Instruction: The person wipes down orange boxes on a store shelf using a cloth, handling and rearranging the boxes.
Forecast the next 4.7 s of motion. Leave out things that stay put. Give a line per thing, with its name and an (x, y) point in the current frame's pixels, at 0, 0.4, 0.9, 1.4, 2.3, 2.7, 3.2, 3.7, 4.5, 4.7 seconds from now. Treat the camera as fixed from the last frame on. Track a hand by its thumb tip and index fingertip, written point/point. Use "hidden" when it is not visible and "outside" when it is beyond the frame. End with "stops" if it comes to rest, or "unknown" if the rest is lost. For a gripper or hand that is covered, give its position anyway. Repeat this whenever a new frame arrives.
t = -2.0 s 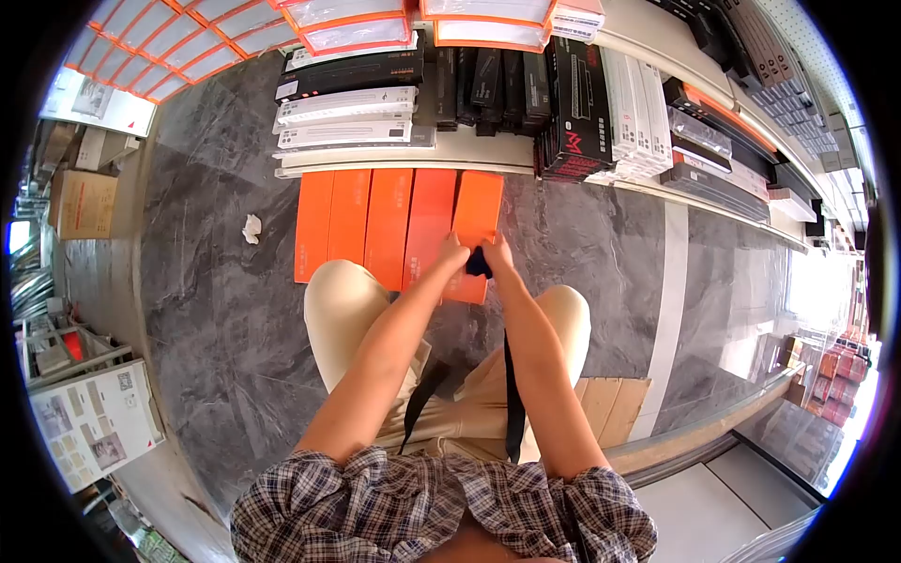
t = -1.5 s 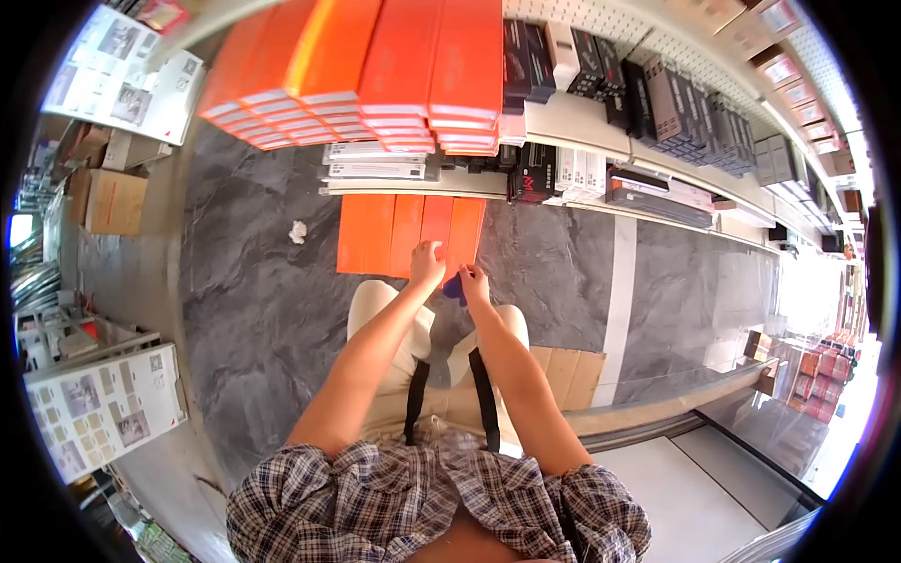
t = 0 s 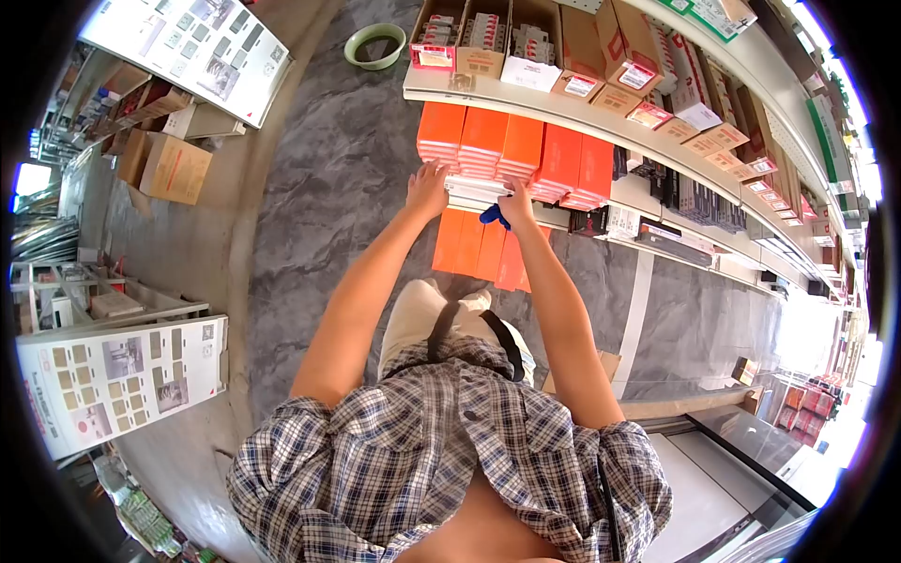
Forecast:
blue cloth: (493, 215) (485, 194) (480, 178) (485, 175) (488, 218) (555, 163) (552, 163) (510, 147) (556, 157) (545, 154)
long orange box: (441, 127) (441, 127) (441, 128) (441, 129) (534, 163) (554, 175) stops
left hand: (442, 191)/(448, 167) (436, 166)/(453, 143) (448, 166)/(458, 138) (445, 172)/(462, 144) (483, 196)/(497, 159) (493, 185)/(523, 159) (494, 181)/(497, 132) (495, 179)/(493, 132) (496, 180)/(499, 133) (492, 181)/(501, 135)
right hand: (501, 201)/(504, 178) (498, 174)/(508, 155) (489, 160)/(497, 153) (495, 151)/(509, 158) (491, 190)/(493, 191) (550, 166)/(563, 157) (546, 177)/(554, 164) (508, 162)/(508, 147) (547, 169)/(556, 156) (536, 168)/(543, 152)

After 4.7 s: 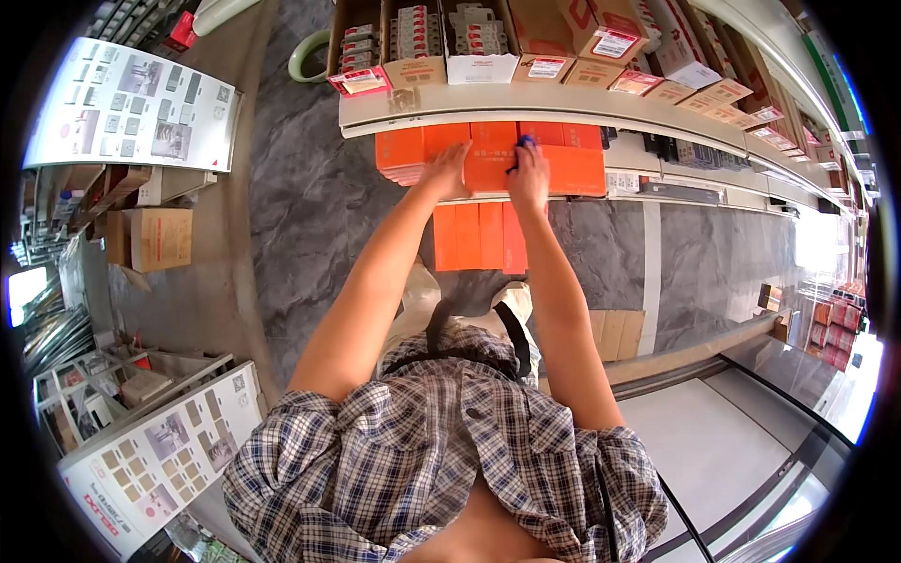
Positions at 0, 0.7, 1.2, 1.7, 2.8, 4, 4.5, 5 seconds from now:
blue cloth: (522, 148) (519, 162) (544, 168) (524, 160) (605, 151) (569, 170) (582, 260) (528, 306)
long orange box: (535, 169) (535, 168) (536, 170) (550, 169) (540, 167) (547, 169) (554, 203) (532, 263)
left hand: (470, 194)/(467, 139) (464, 194)/(466, 140) (467, 192)/(470, 139) (506, 194)/(516, 143) (504, 195)/(515, 140) (504, 195)/(516, 142) (531, 244)/(524, 196) (519, 308)/(504, 276)
right hand: (515, 167)/(519, 146) (516, 186)/(518, 168) (538, 193)/(542, 171) (527, 192)/(522, 166) (588, 164)/(601, 146) (564, 197)/(569, 176) (596, 234)/(594, 243) (530, 280)/(528, 282)

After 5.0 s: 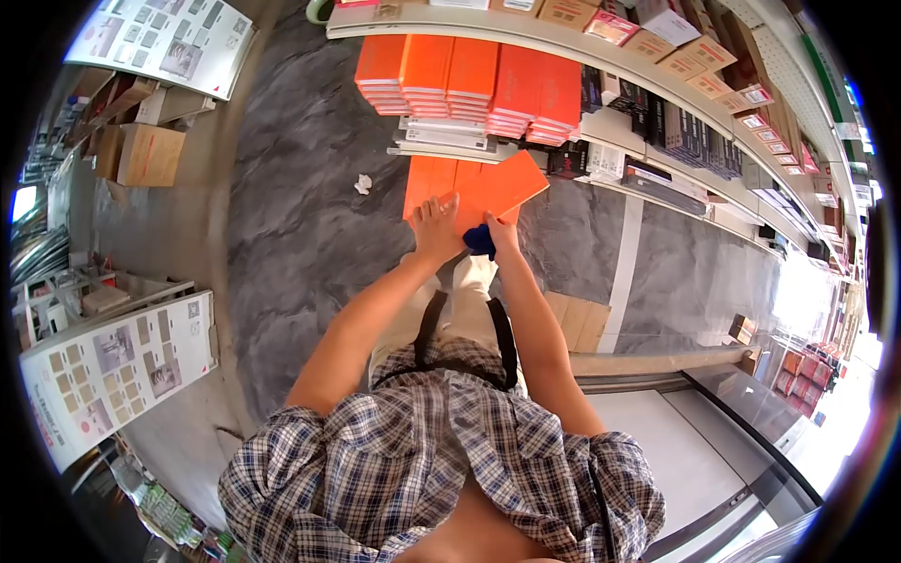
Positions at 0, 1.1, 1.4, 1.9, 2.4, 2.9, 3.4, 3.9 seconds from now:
blue cloth: (479, 241) (441, 242) (441, 223) (444, 233) (450, 182) (448, 161) (529, 134) (489, 66)
long orange box: (489, 194) (405, 203) (413, 189) stops
long orange box: (380, 59) (380, 59) (380, 59) (380, 59) (380, 59) (380, 60) (499, 85) (505, 82)
left hand: (465, 233)/(454, 194) (417, 226)/(395, 215) (424, 209)/(405, 201) (406, 197)/(390, 185) (401, 97)/(360, 74) (404, 77)/(364, 56) (447, 128)/(456, 80) (442, 108)/(436, 58)
right hand: (484, 213)/(482, 217) (441, 224)/(446, 218) (443, 208)/(446, 204) (447, 216)/(450, 212) (452, 154)/(454, 160) (451, 141)/(455, 142) (525, 133)/(539, 127) (488, 76)/(489, 62)

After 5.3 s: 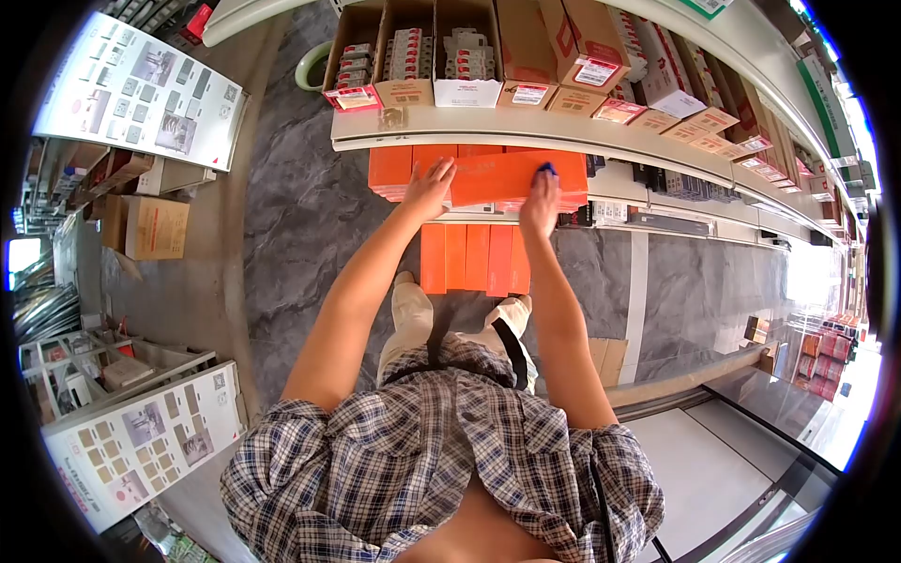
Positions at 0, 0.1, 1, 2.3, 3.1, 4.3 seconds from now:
blue cloth: (545, 172) (500, 169) (517, 179) (518, 157) (494, 184) (447, 293)
long orange box: (510, 176) (511, 176) (530, 179) (511, 182) (512, 184) (455, 254)
left hand: (446, 206)/(452, 165) (437, 196)/(451, 165) (491, 206)/(502, 155) (473, 209)/(482, 158) (475, 210)/(484, 158) (439, 285)/(438, 241)
right hand: (536, 193)/(542, 171) (498, 197)/(497, 174) (516, 205)/(514, 182) (519, 176)/(517, 156) (498, 208)/(495, 184) (457, 269)/(489, 256)

